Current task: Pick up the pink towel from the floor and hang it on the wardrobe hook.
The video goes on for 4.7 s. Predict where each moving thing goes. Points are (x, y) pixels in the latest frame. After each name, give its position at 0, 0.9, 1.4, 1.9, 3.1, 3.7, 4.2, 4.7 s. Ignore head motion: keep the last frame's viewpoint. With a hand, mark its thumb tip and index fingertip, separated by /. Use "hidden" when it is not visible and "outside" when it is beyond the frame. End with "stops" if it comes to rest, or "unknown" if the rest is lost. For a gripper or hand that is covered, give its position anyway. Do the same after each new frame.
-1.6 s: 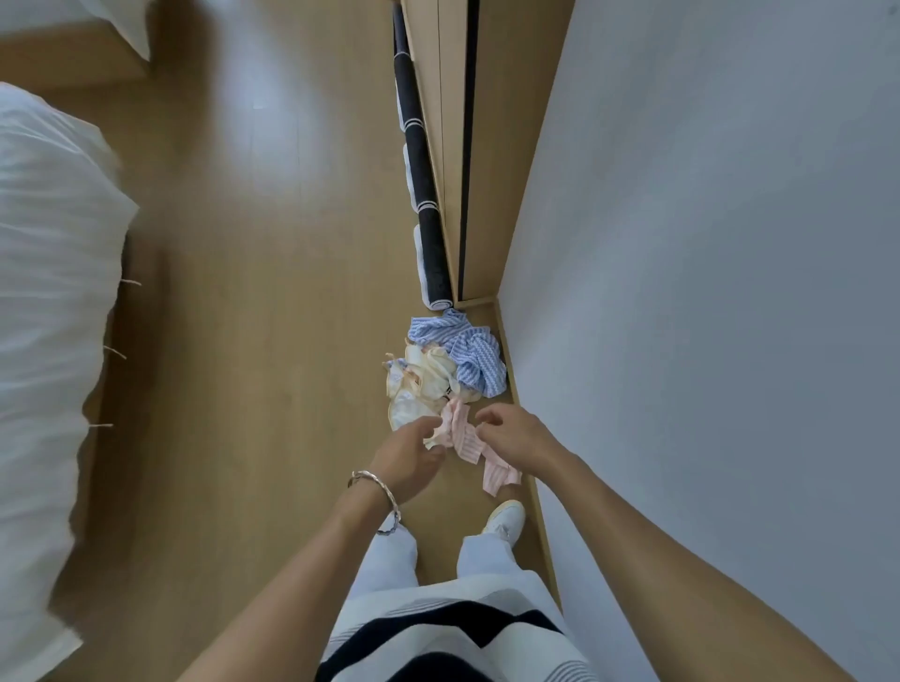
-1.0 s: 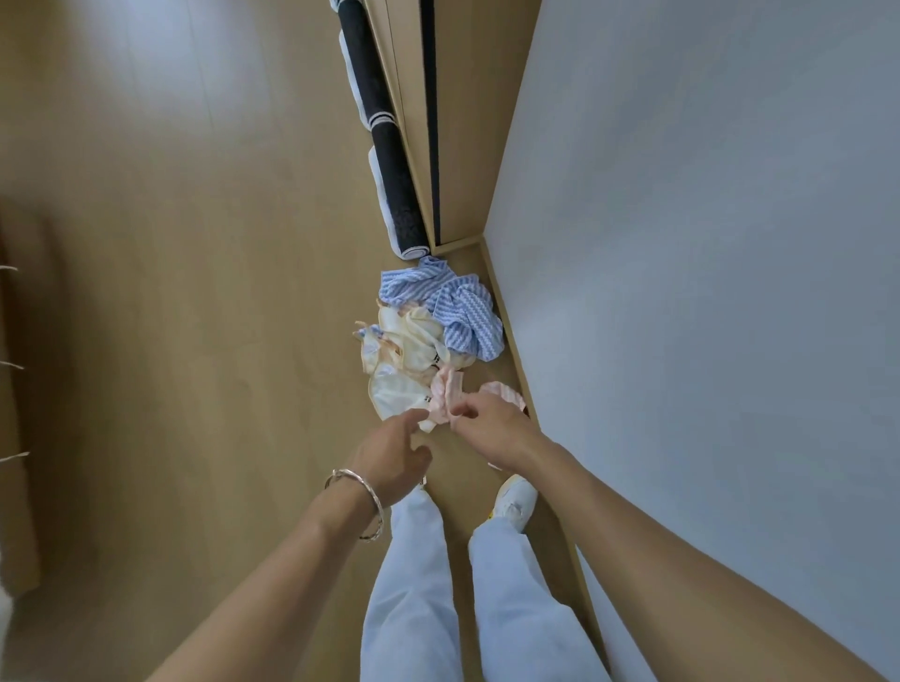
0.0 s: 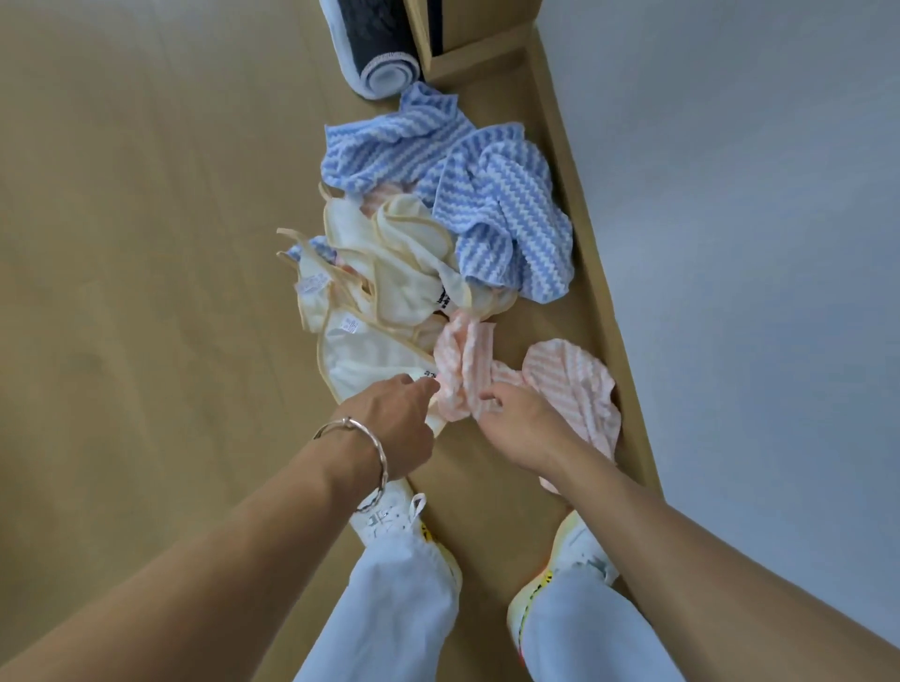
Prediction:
pink striped towel: (465, 366) (467, 327) hidden hidden hidden hidden hidden hidden
left hand: (420, 412)/(440, 367) (400, 364)/(421, 298) unknown
right hand: (476, 400)/(474, 385) (495, 332)/(481, 332) unknown

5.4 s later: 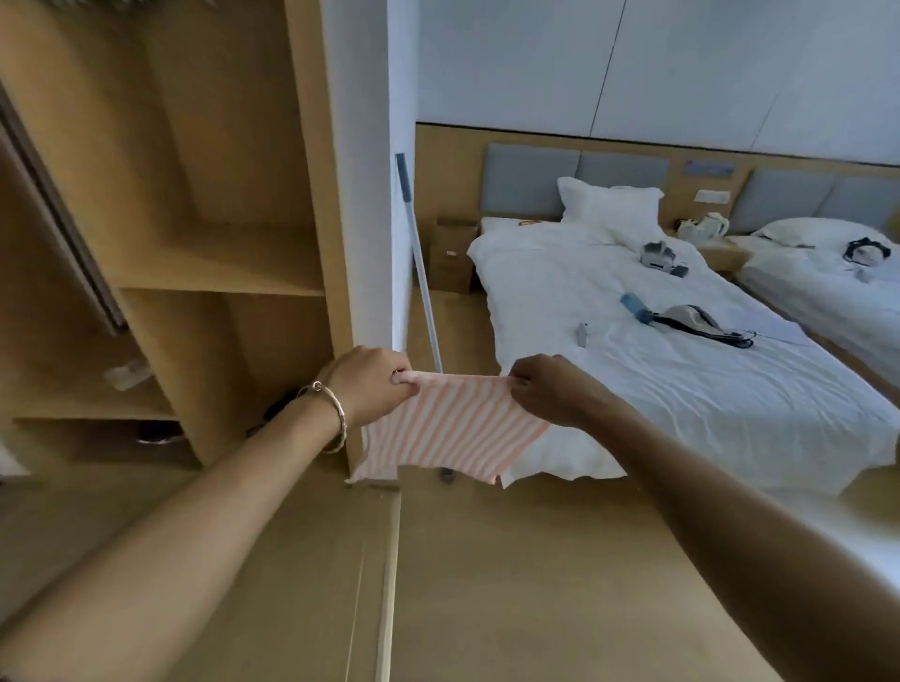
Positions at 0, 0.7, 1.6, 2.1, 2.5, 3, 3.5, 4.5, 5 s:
pink striped towel: (450, 425) (297, 413) (200, 356) (156, 249) (164, 173) (157, 133) (200, 125) (176, 104) (181, 114)
left hand: (412, 374)/(388, 391) (248, 365)/(237, 384) (150, 304)/(137, 318) (111, 199)/(112, 205) (120, 100)/(125, 107) (120, 70)/(128, 72) (178, 75)/(178, 85) (148, 48)/(150, 50) (168, 66)/(167, 78)
right hand: (515, 376)/(512, 395) (346, 342)/(339, 355) (237, 294)/(227, 308) (196, 215)/(196, 225) (181, 134)/(181, 142) (156, 101)/(169, 113) (200, 83)/(210, 96) (177, 60)/(169, 55) (175, 76)/(171, 70)

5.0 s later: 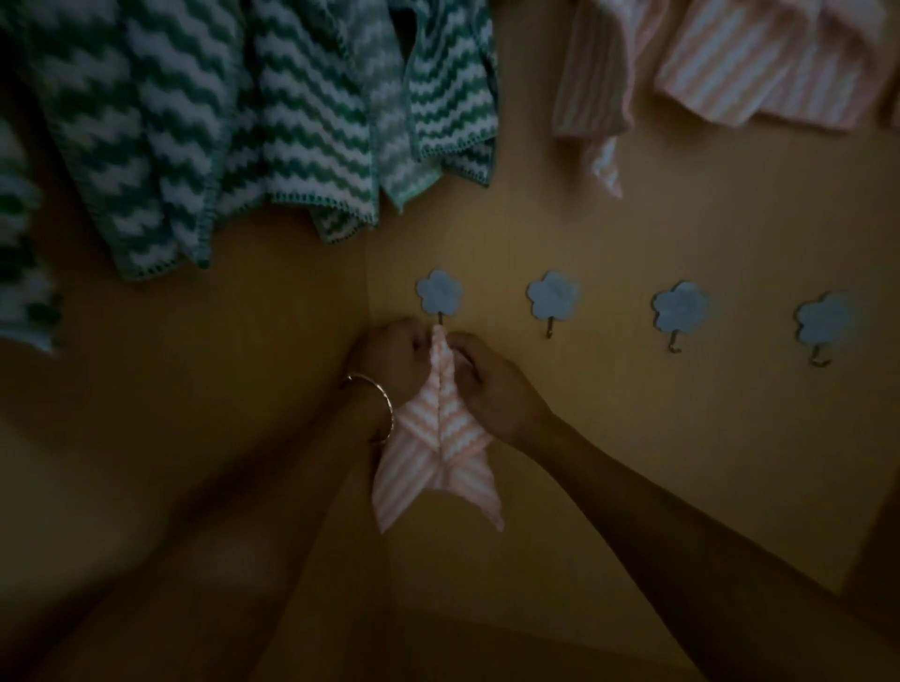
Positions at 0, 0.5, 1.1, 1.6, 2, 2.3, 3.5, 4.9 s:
left hand: (435, 332)/(427, 358) (435, 410)/(426, 403) (559, 629)/(552, 570) outside outside unknown
right hand: (452, 360)/(439, 339) (458, 440)/(457, 447) (574, 632)/(550, 567) outside outside unknown

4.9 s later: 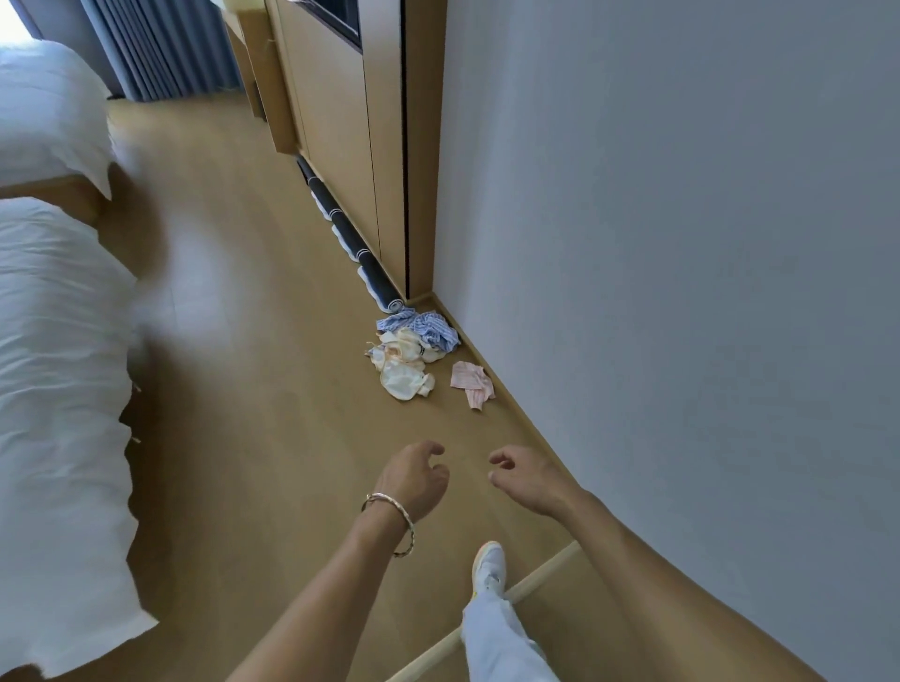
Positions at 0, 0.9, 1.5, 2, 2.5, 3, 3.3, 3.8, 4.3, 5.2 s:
pink striped towel: (472, 382) (472, 382) (472, 382) (472, 382) (472, 382) (470, 387) (458, 379) (431, 279) (423, 158) (403, 123)
left hand: (436, 462)/(439, 442) (439, 300)/(438, 299) (426, 249)/(427, 250) (438, 291)/(438, 292) (448, 344)/(449, 344) (444, 373)/(446, 371) (440, 366)/(441, 365) (427, 274)/(427, 271) (422, 146)/(427, 151) (392, 90)/(400, 73)
right hand: (490, 471)/(488, 455) (472, 288)/(467, 291) (453, 245)/(449, 252) (463, 300)/(461, 308) (467, 354)/(467, 359) (463, 370)/(463, 368) (450, 362)/(452, 367) (430, 273)/(437, 272) (424, 156)/(423, 157) (394, 96)/(396, 104)

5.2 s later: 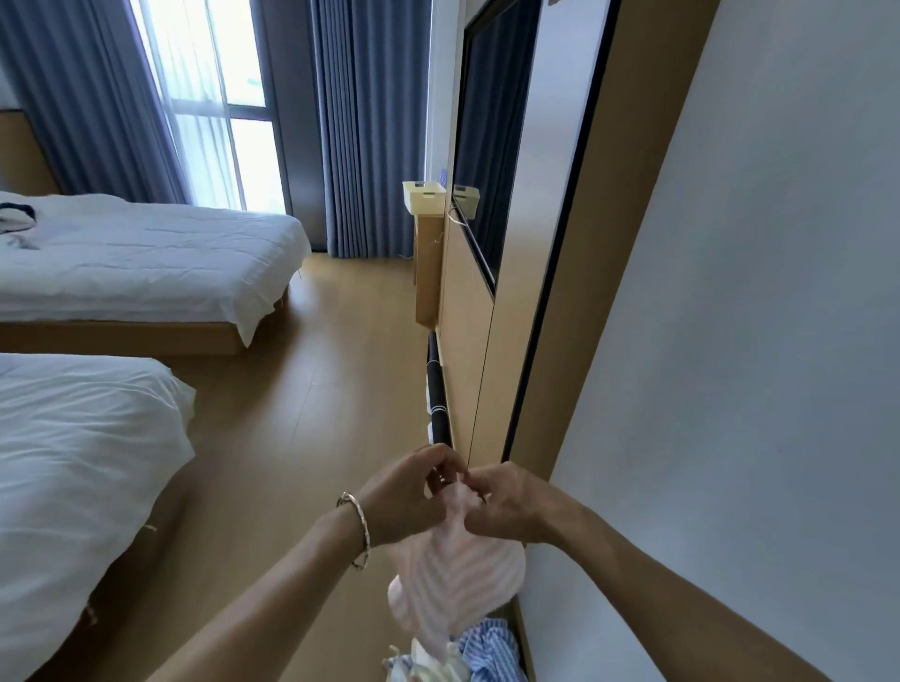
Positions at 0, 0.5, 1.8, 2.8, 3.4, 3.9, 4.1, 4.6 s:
pink striped towel: (454, 570) (447, 524) outside hidden hidden hidden hidden hidden
left hand: (452, 497)/(473, 480) (404, 492)/(402, 503) unknown
right hand: (455, 502)/(458, 508) (457, 479)/(461, 470) outside unknown

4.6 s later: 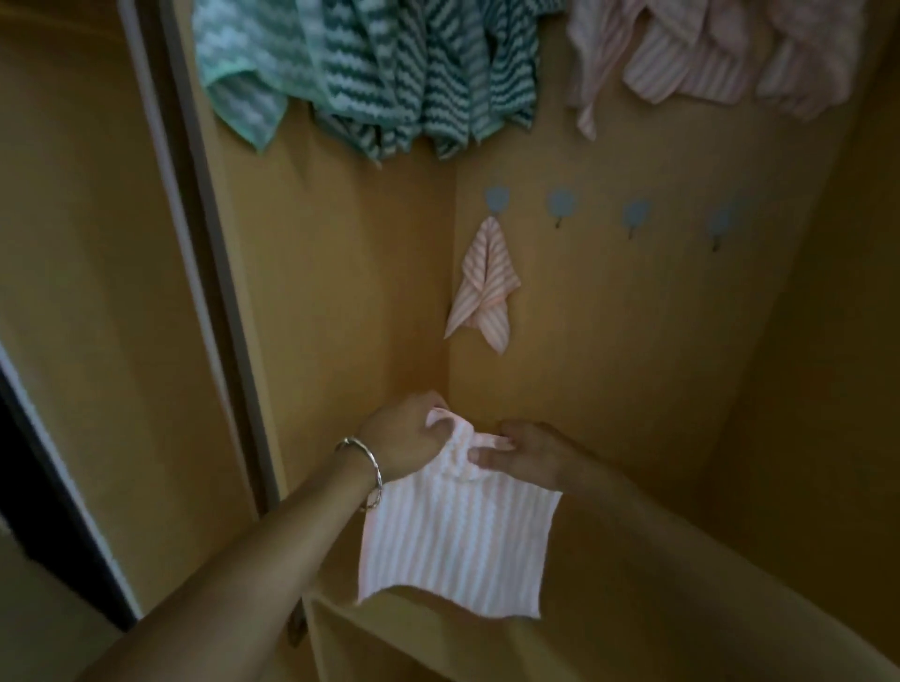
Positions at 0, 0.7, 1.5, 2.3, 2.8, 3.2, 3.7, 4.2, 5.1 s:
pink striped towel: (461, 527) (508, 369) (546, 288) (548, 288) (547, 289) (547, 289) (547, 289) (547, 289) hidden
left hand: (449, 415)/(452, 415) (511, 300)/(503, 316) (543, 212)/(536, 235) (529, 302)/(525, 303) (517, 421)/(519, 431) (523, 495)/(515, 503) (513, 571)/(518, 527) (495, 614)/(516, 610) outside
right hand: (464, 451)/(492, 460) (527, 313)/(529, 326) (567, 221)/(568, 233) (552, 302)/(551, 306) (534, 420)/(535, 421) (518, 497)/(517, 501) (509, 539)/(519, 527) (501, 619)/(513, 617) outside

